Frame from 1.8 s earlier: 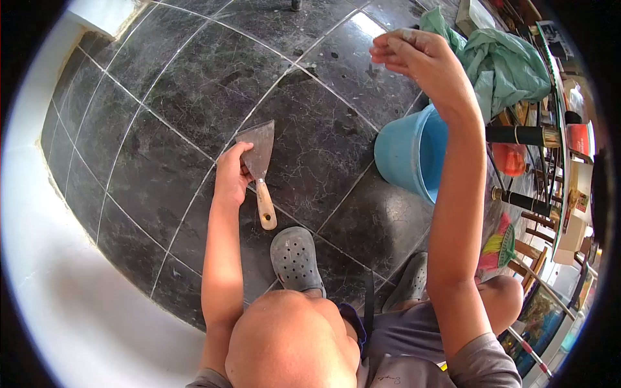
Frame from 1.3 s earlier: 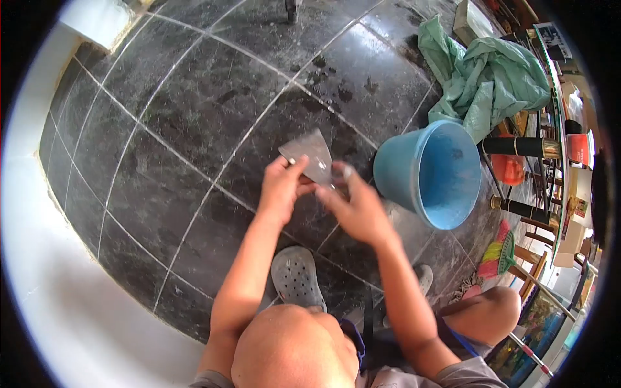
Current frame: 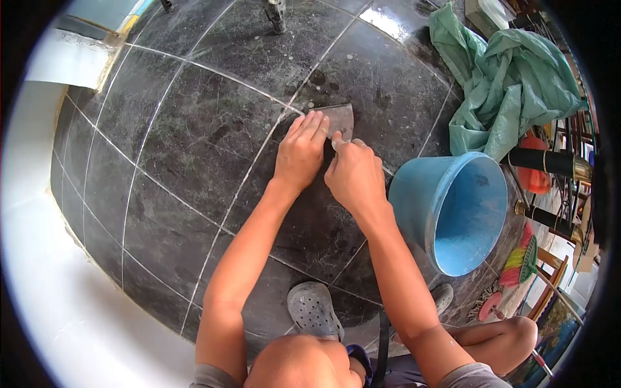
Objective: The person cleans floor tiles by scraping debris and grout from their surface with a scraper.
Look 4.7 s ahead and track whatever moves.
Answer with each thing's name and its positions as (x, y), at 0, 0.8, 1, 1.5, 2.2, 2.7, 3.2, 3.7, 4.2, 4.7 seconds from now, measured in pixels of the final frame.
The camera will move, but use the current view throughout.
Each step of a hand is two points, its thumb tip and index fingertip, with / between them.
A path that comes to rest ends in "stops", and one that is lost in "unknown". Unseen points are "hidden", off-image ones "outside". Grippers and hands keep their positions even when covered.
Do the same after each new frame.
metal scraper with wooden handle: (338, 132) (337, 134) (334, 129) (332, 112) (339, 114) (341, 111) (345, 118) (385, 73) (354, 85) (356, 73)
left hand: (318, 134)/(325, 112) (321, 141)/(322, 121) (319, 139)/(321, 118) (316, 132)/(316, 110) (325, 126)/(324, 103) (325, 124)/(326, 106) (339, 156)/(323, 129) (283, 186)/(264, 160) outside/(312, 384) (380, 382)/(353, 355)
right hand: (342, 150)/(340, 133) (337, 161)/(337, 148) (332, 159)/(333, 148) (322, 150)/(328, 146) (340, 132)/(342, 125) (338, 131)/(342, 126) (364, 128)/(352, 119) (402, 75)/(413, 64) (380, 71)/(369, 68) (365, 60)/(370, 53)

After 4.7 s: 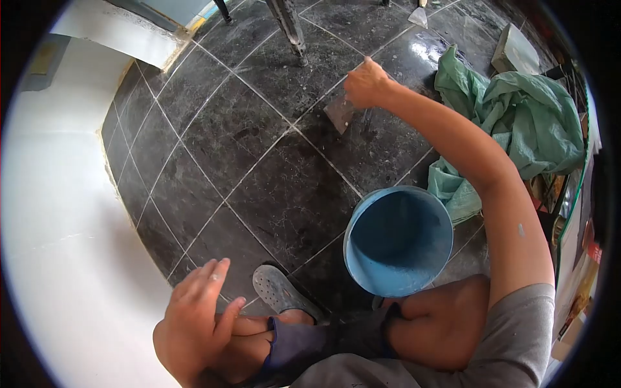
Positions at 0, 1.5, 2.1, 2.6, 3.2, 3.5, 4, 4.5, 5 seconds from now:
metal scraper with wooden handle: (343, 109) (331, 114) (330, 114) (332, 110) (336, 106) (340, 108) (381, 85) (375, 86) (367, 95)
left hand: (238, 304)/(226, 264) (231, 330)/(227, 288) (231, 331)/(225, 291) (234, 335)/(232, 297) (233, 332)/(228, 293) (233, 334)/(227, 292) (235, 327)/(230, 286) (242, 322)/(236, 279) (241, 321)/(235, 277)
right hand: (350, 99)/(359, 93) (349, 101)/(349, 98) (345, 103)/(346, 99) (346, 100)/(345, 95) (345, 100)/(348, 91) (351, 99)/(359, 92) (388, 74)/(399, 70) (380, 75)/(394, 73) (380, 85)/(383, 79)

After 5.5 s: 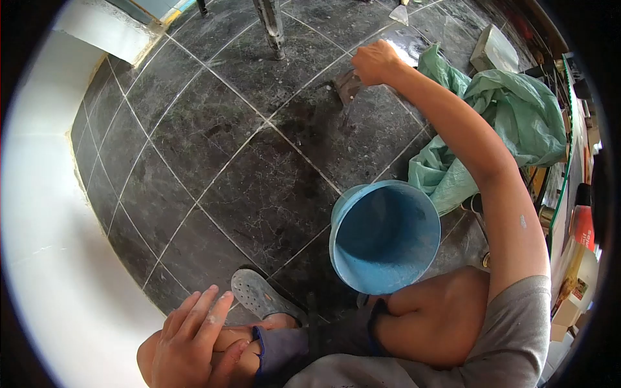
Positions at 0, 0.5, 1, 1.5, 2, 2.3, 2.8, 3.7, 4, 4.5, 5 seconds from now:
right hand: (362, 75)/(368, 70) (362, 81)/(363, 75) (366, 73)/(367, 66) (360, 79)/(360, 72) (354, 70)/(357, 63) (359, 70)/(360, 64) (360, 78)/(360, 72) (363, 70)/(367, 66) (365, 73)/(365, 69) (364, 77)/(366, 72) (362, 82)/(361, 75)

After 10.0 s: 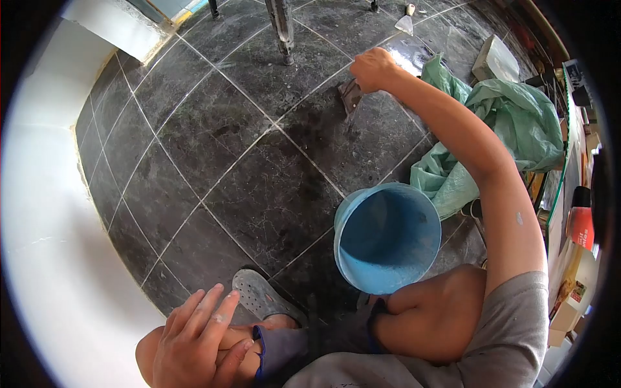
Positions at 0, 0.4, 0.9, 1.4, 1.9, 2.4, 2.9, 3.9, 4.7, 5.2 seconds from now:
metal scraper with wooden handle: (352, 93) (349, 97) (349, 95) (351, 98) (350, 102) (363, 97) (368, 93) (399, 94) (389, 102) (307, 196)
right hand: (369, 85)/(366, 79) (367, 88)/(367, 82) (362, 88)/(362, 79) (365, 90)/(367, 84) (365, 99)/(368, 89) (377, 90)/(379, 84) (379, 85)/(382, 80) (409, 92)/(416, 86) (390, 115)/(385, 100) (327, 202)/(309, 184)

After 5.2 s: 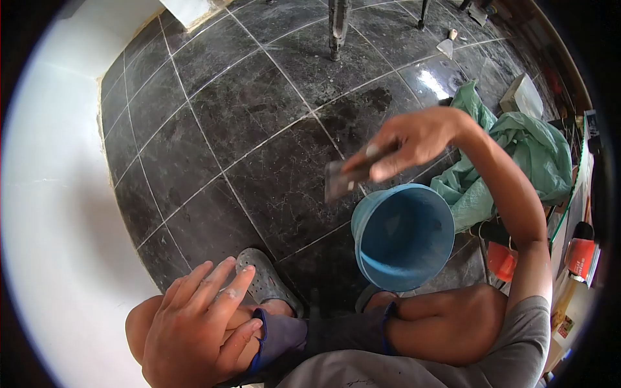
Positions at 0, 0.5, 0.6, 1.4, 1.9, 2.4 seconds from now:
metal scraper with wooden handle: (351, 175) (334, 272) (336, 266) (389, 216) (444, 172) (439, 93)
left hand: (258, 324)/(245, 272) (223, 334)/(210, 287) (215, 332)/(204, 288) (206, 346)/(196, 306) (217, 325)/(223, 300) (408, 289)/(420, 258)
right hand: (373, 180)/(351, 166) (346, 275)/(332, 264) (347, 272)/(334, 258) (398, 230)/(400, 224) (447, 206)/(444, 156) (434, 102)/(442, 91)

